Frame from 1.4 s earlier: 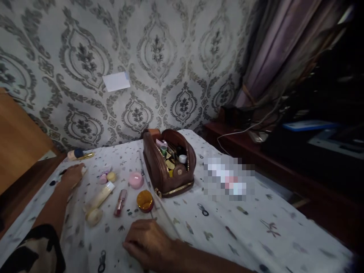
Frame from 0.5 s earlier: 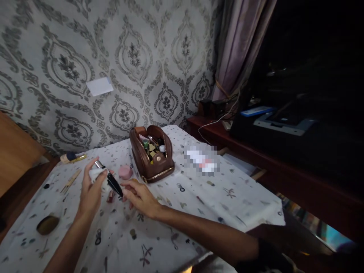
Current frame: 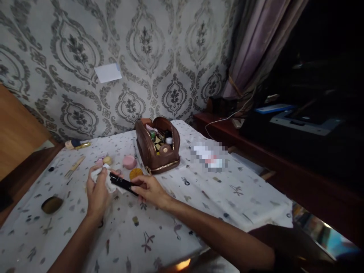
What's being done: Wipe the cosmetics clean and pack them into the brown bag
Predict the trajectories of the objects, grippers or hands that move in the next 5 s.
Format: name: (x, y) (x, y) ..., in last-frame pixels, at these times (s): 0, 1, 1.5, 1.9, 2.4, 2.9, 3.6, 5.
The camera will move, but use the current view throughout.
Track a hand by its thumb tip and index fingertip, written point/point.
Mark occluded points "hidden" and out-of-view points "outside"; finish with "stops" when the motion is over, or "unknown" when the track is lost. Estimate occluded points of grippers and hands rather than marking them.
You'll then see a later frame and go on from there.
white wipe: (104, 179) (110, 186) (117, 192) (117, 186) (124, 197) (126, 192) (111, 189) (118, 189)
black tube with silver cap: (122, 183) (128, 182) (125, 183) (128, 179) (130, 177) (131, 174) (122, 181) (124, 182)
left hand: (108, 166)/(105, 168) (107, 169)/(108, 169) (106, 164)/(121, 165) (108, 165)/(122, 162) (125, 174)/(132, 169) (135, 181)/(133, 169) (100, 164)/(111, 171) (123, 173)/(119, 167)
right hand: (129, 188)/(129, 186) (133, 193)/(130, 188) (126, 188)/(130, 197) (128, 186)/(136, 195) (129, 185)/(134, 196) (131, 180)/(129, 179) (124, 197)/(128, 190) (125, 192)/(128, 201)

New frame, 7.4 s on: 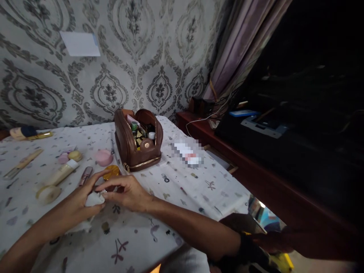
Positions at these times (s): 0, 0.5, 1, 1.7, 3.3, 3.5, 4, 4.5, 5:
white wipe: (93, 202) (58, 187) (68, 177) (99, 198) hidden (104, 191) (98, 199) (87, 197) (5, 187)
black tube with silver cap: (105, 191) (95, 177) (86, 176) (117, 178) hidden hidden hidden hidden hidden
left hand: (105, 196)/(109, 170) (83, 182)/(82, 166) (85, 167)/(89, 161) (112, 193)/(115, 180) unknown
right hand: (97, 196)/(93, 194) (118, 162)/(120, 166) (89, 210)/(106, 195) (118, 168)/(124, 170) (127, 112)/(133, 116) (128, 107)/(130, 113) (103, 130)/(117, 142) (99, 162)/(101, 173) (102, 173)/(101, 182)

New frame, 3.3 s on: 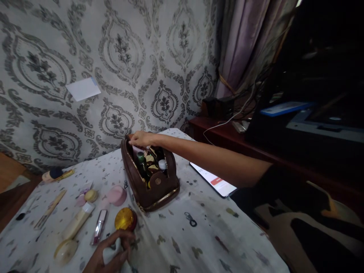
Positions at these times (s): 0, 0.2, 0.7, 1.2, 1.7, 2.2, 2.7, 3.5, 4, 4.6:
white wipe: hidden (113, 254) outside (92, 271) (30, 244) (48, 216) outside (108, 256) (69, 256) outside
slim beige tube with silver cap: (52, 207) (52, 207) (52, 207) (52, 207) (52, 207) (61, 193) (118, 236) (124, 231) (106, 242) (113, 213)
right hand: (130, 144)/(137, 147) (130, 139)/(133, 145) (94, 191)/(113, 200) (102, 220)/(108, 231) (105, 239)/(106, 248) (104, 237)/(107, 247) (125, 228)/(130, 215) (121, 236)/(131, 243) (112, 251)/(124, 253) (117, 267)/outside

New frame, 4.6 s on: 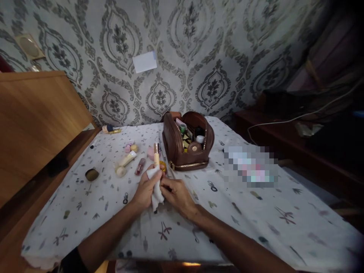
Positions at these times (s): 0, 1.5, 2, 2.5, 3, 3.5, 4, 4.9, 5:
white wipe: (155, 187) (151, 184) (142, 182) (138, 186) (141, 187) (152, 194) (153, 197) (153, 186) (153, 185)
slim beige tube with silver cap: (157, 159) (165, 170) (159, 171) (162, 172) (161, 172) (170, 174) (164, 173) (159, 160) (159, 159)
left hand: (161, 170)/(160, 168) (152, 169)/(150, 161) (144, 161)/(144, 165) (144, 167)/(145, 168) (148, 164)/(148, 170) (163, 177)/(159, 180) (165, 183)/(164, 184) (151, 172)/(150, 166) (153, 174)/(151, 168)
right hand: (159, 186)/(162, 194) (163, 175)/(162, 177) (168, 168)/(168, 169) (174, 164)/(167, 168) (172, 165)/(166, 170) (173, 163)/(171, 167) (166, 169)/(163, 168) (157, 179)/(159, 168) (158, 178)/(159, 168)

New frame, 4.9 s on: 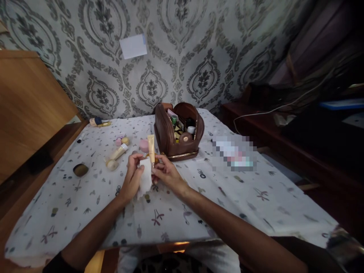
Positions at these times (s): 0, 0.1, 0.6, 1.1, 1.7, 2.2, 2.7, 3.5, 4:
white wipe: (146, 177) (146, 176) (135, 175) (135, 176) (138, 175) (127, 167) (127, 181) (132, 179) (145, 178)
slim beige tube with silver cap: (151, 150) (151, 150) (141, 159) (141, 160) (143, 155) (140, 158) (137, 162) (143, 158) (141, 162)
left hand: (144, 164)/(143, 158) (145, 165)/(143, 160) (140, 156)/(139, 159) (141, 157)/(139, 159) (141, 159)/(137, 160) (129, 152)/(126, 147) (137, 160)/(140, 160) (140, 156)/(142, 164) (148, 170)/(150, 171)
right hand: (150, 169)/(151, 159) (150, 169)/(151, 159) (149, 173)/(145, 162) (152, 166)/(147, 161) (151, 166)/(152, 165) (150, 169)/(151, 165) (152, 166)/(150, 165) (158, 158)/(156, 166) (153, 165)/(150, 165)

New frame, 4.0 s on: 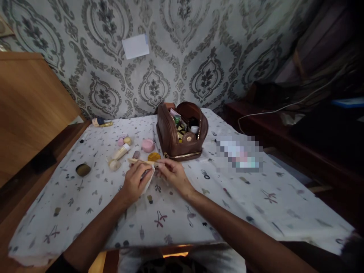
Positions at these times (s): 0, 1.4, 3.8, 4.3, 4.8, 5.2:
white wipe: (148, 178) (126, 173) (143, 173) (142, 178) (148, 174) (120, 160)
slim beige tube with silver cap: (143, 162) (142, 174) hidden hidden hidden hidden
left hand: (151, 170)/(153, 172) (130, 150)/(127, 164) (146, 159)/(144, 168) (151, 157)/(145, 169) (157, 174)/(158, 174) (127, 146)/(128, 147)
right hand: (156, 165)/(153, 165) (152, 176)/(149, 171) (169, 102)/(173, 107) (179, 92)/(175, 97) (154, 158)/(151, 167) (142, 168)/(141, 173)

